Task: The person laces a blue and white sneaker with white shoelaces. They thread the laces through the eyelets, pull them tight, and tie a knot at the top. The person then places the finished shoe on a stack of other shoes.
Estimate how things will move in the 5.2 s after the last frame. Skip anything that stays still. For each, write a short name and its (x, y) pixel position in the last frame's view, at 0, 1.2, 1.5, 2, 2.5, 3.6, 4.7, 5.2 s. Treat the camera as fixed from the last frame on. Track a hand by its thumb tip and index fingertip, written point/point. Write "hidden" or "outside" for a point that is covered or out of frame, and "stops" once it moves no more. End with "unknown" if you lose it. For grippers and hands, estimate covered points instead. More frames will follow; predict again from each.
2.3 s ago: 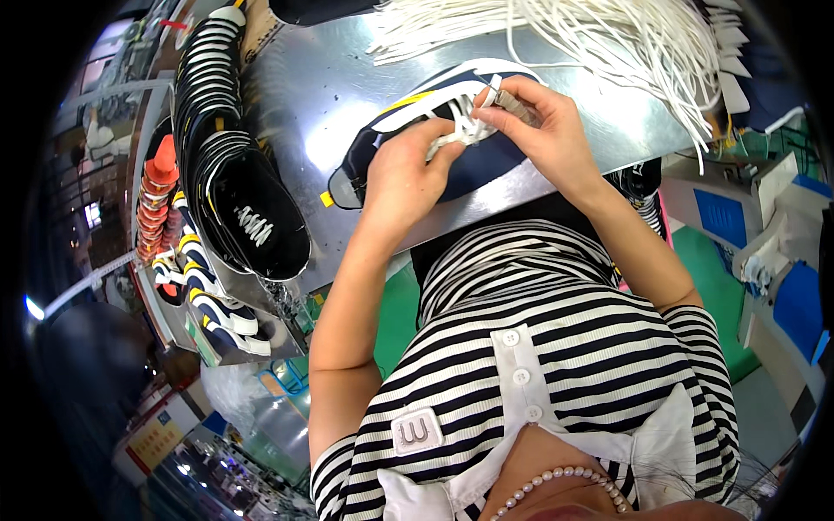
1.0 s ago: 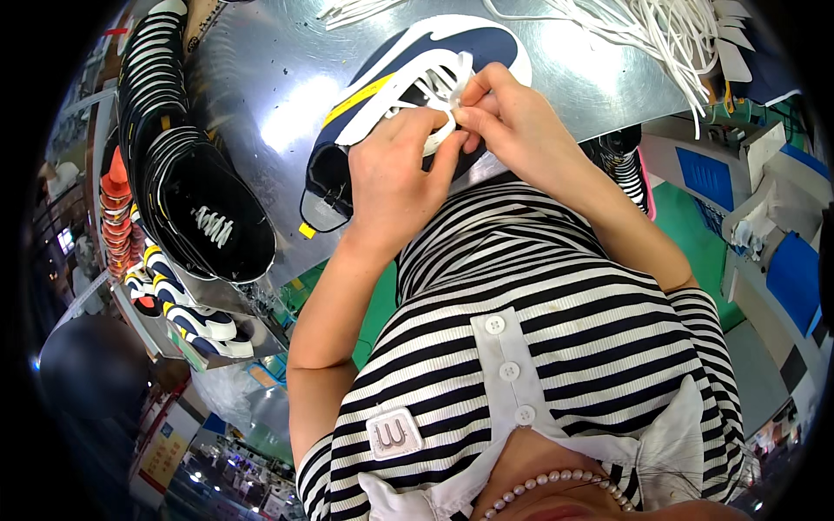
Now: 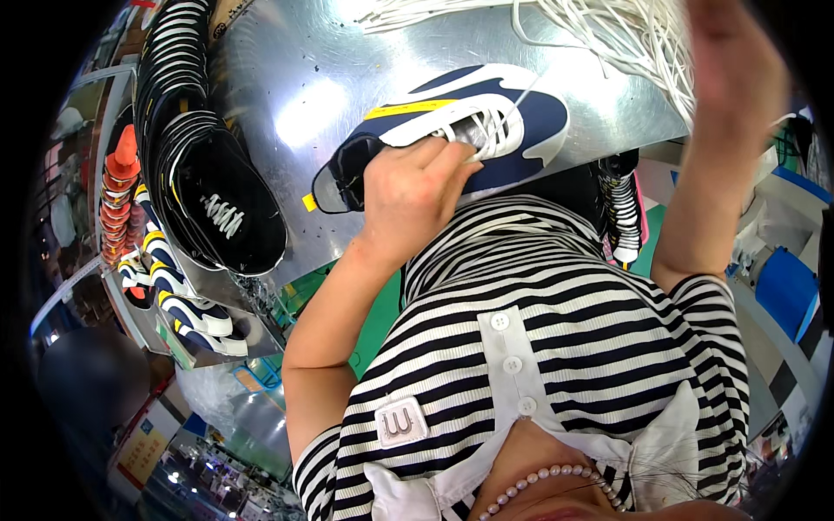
navy and white sneaker upper: (443, 134) (416, 141) (425, 138) (433, 141) (435, 130) (443, 129) (438, 117) (444, 134)
white shoelace: (490, 128) (452, 131) (468, 136) (476, 146) (472, 128) (480, 128) (458, 105) (481, 124)
lacing hook with taped handle: hidden (492, 102) (489, 107) (479, 115) (508, 91) (530, 151) (476, 132) (489, 58)
left hand: (477, 166)/(470, 152) (442, 124)/(409, 105) (448, 127)/(416, 105) (453, 134)/(428, 104) (439, 125)/(414, 93) (443, 181)/(417, 145) (465, 156)/(459, 134) (462, 184)/(444, 176)
right hand: outside (472, 106)/(474, 96) (475, 112)/(482, 105) (471, 117)/(480, 108) (486, 99)/(488, 80) (500, 162)/(496, 155) (471, 140)/(483, 142) (485, 64)/(487, 53)

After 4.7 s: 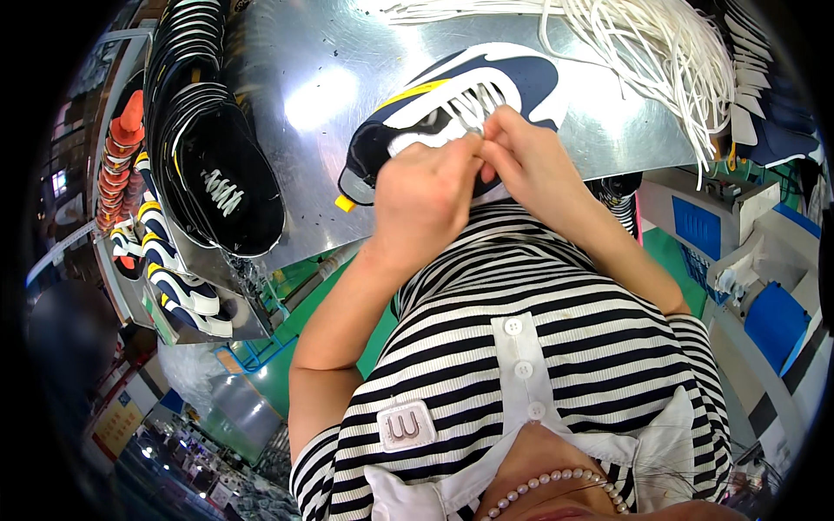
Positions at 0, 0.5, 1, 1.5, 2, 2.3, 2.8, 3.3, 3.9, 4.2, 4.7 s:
navy and white sneaker upper: (453, 120) (457, 137) (452, 151) (246, 221) (231, 188) stops
navy and white sneaker upper: hidden hidden outside outside outside outside (411, 89) (432, 110) (432, 110) (438, 110) (443, 114)
white shoelace: (474, 109) (495, 131) (489, 126) (316, 159) (227, 193) stops
white shoelace: hidden hidden hidden hidden (572, 46) (590, 27) (717, 93) (580, 116) (659, 143) (567, 104) (501, 86)
lacing hook with taped handle: (487, 138) (509, 66) (505, 77) (667, 15) (592, 73) (588, 35) (611, 46) (642, 63) (575, 67) (557, 69) (526, 75)
left hand: (475, 161)/(471, 138) (468, 188)/(451, 178) (381, 231)/(389, 194) (256, 214)/(235, 208) (264, 116)/(227, 128) outside (293, 127)/(315, 85) (561, 128)/(559, 98) (525, 241)/(526, 235) (447, 184)/(440, 146) (460, 51)/(498, 80)
right hand: (482, 146)/(493, 148) (505, 72)/(507, 61) (488, 84)/(488, 69) (642, 5)/(640, 3) (591, 78)/(591, 64) (572, 52)/(570, 23) (715, 48)/(691, 28) (602, 81)/(580, 67) (698, 86)/(686, 73) (550, 83)/(547, 80) (497, 77)/(492, 76)

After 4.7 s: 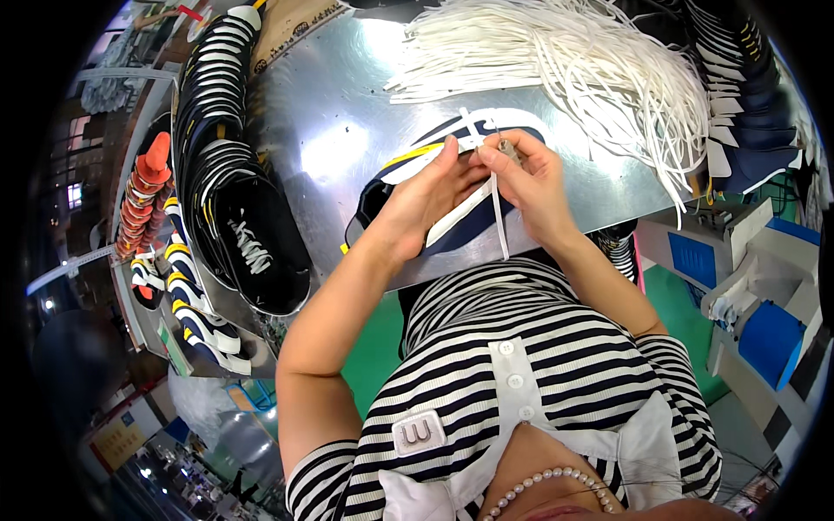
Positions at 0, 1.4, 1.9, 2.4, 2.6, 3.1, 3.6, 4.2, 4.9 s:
navy and white sneaker upper: (443, 182) (439, 181) (432, 168) (440, 159) (405, 115) (444, 169) (444, 174) (440, 173) (438, 165)
white shoelace: (487, 163) (496, 202) (480, 196) (495, 179) (484, 165) (511, 175) (488, 146) (488, 133) (506, 163)
lacing hook with taped handle: (508, 151) (516, 183) (556, 137) (520, 187) (536, 259) (548, 144) (521, 95) (531, 191) (583, 198)
left hand: (452, 133)/(487, 153) (487, 184)/(488, 174) (449, 157)/(457, 162) (452, 193)/(441, 174) (407, 148)/(392, 128) (452, 198)/(446, 173) (494, 167)/(475, 170) (483, 156)/(463, 160) (458, 222)/(472, 206)
right hand: (483, 156)/(479, 154) (516, 181)/(518, 172) (528, 156)/(534, 116) (492, 184)/(503, 191) (522, 266)/(529, 264) (513, 155)/(506, 141) (489, 106)/(489, 96) (515, 190)/(524, 186) (578, 188)/(576, 171)

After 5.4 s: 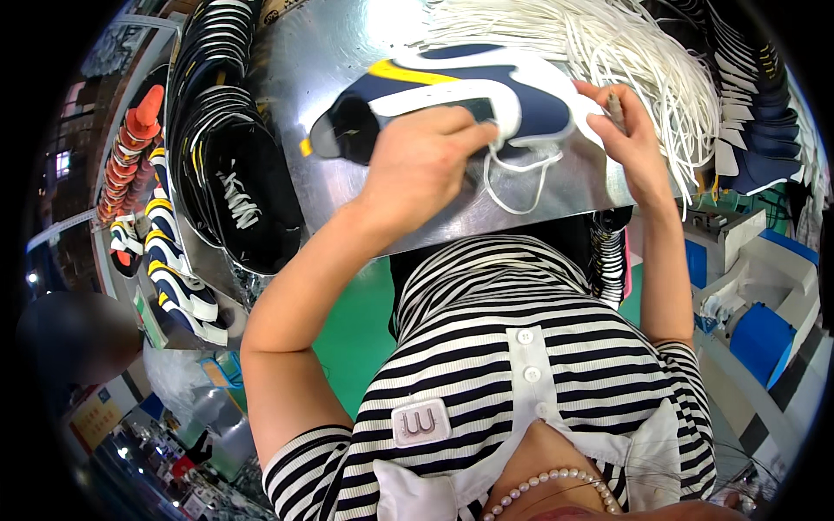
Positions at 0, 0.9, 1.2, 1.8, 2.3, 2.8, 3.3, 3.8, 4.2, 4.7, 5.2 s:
navy and white sneaker upper: (450, 104) (449, 119) (468, 116) (488, 133) (486, 128) (479, 142) (484, 140) (487, 140) (490, 136) (482, 136) (479, 142)
white shoelace: (512, 159) (502, 156) (501, 150) (545, 156) (529, 153) (524, 168) (525, 171) (527, 168) (525, 166) (525, 149) (545, 148)
lacing hook with taped handle: (614, 107) (573, 111) (592, 123) (614, 125) (562, 128) (539, 133) (546, 141) (558, 143) (544, 119) (528, 92) (531, 129)
left hand: (461, 149)/(486, 129) (492, 115)/(488, 113) (414, 98)/(411, 96) (456, 124)/(445, 117) (481, 133)/(468, 130) (514, 128)/(499, 124) (506, 132)/(499, 127) (512, 134)/(500, 118) (498, 128)/(500, 137) (509, 121)/(501, 109) (433, 175)/(427, 156)
right hand: (571, 112)/(588, 103) (542, 115)/(560, 119) (556, 122)/(572, 122) (591, 126)/(602, 119) (533, 128)/(529, 115) (521, 137)/(535, 108) (541, 140)/(546, 140) (547, 141)/(548, 142) (515, 126)/(528, 120) (528, 95)/(528, 91) (543, 86)/(544, 78)

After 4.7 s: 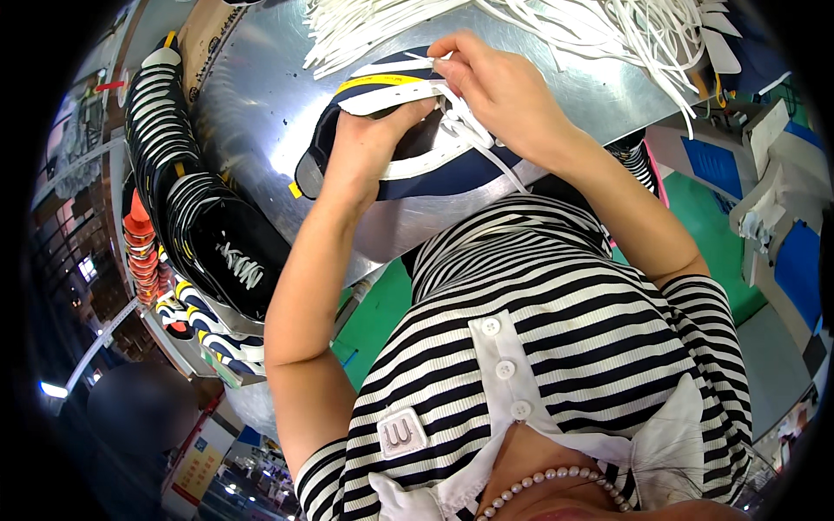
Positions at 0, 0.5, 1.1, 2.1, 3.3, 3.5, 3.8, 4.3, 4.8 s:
navy and white sneaker upper: (410, 130) (415, 134) (412, 130) (404, 153) (403, 172) (409, 160) (404, 160) (384, 138) (371, 117)
white shoelace: (464, 124) (463, 131) (446, 117) (448, 175) (440, 169) (422, 169) (445, 148) (420, 116) (434, 116)
lacing hook with taped handle: (440, 60) (460, 100) (483, 153) (445, 149) (450, 141) (476, 136) (517, 130) (482, 141) (481, 117)
left hand: (433, 102)/(424, 90) (348, 220)/(333, 206) (428, 156)/(400, 143) (439, 190)/(427, 193) (411, 158)/(372, 141) (410, 163)/(380, 140) (393, 151)/(362, 127) (413, 171)/(374, 142) (426, 151)/(409, 131)
right hand: (440, 65)/(444, 57) (456, 44)/(458, 33) (479, 158)/(480, 145) (442, 161)/(427, 148) (437, 151)/(441, 131) (412, 149)/(416, 125) (476, 152)/(491, 126) (463, 153)/(472, 139) (451, 137)/(457, 132)

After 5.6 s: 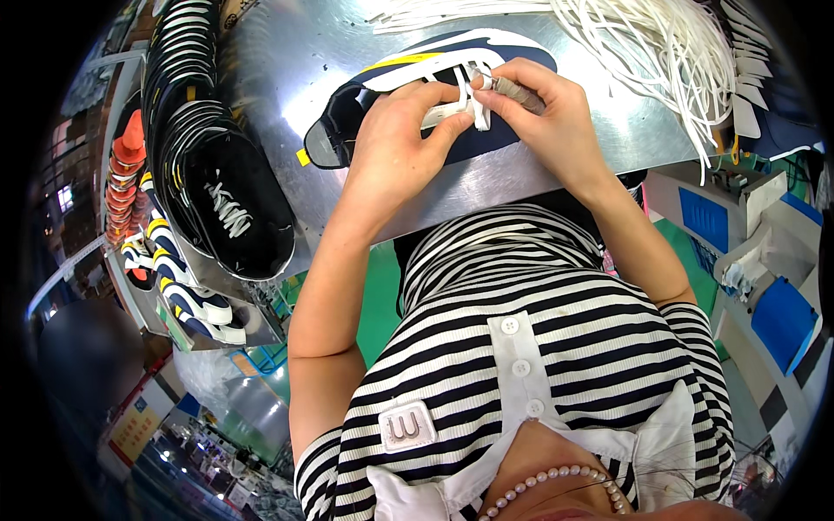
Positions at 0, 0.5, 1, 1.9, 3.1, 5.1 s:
navy and white sneaker upper: (433, 99) (432, 101) (431, 100) (441, 110) (431, 140) (433, 139)
white shoelace: (477, 94) (482, 82) (482, 79) (481, 138) (463, 124) (480, 143)
lacing hook with taped handle: (515, 92) (525, 88) (531, 130) (507, 119) (505, 83) (494, 105)
left hand: (462, 114)/(453, 98) (473, 123)/(457, 98) (474, 116)/(452, 103) (472, 152)/(469, 147) (455, 135)/(407, 88) (454, 132)/(432, 93)
right hand: (485, 91)/(482, 78) (488, 91)/(490, 79) (513, 126)/(520, 117) (516, 117)/(498, 91) (469, 101)/(468, 85) (484, 117)/(489, 100)

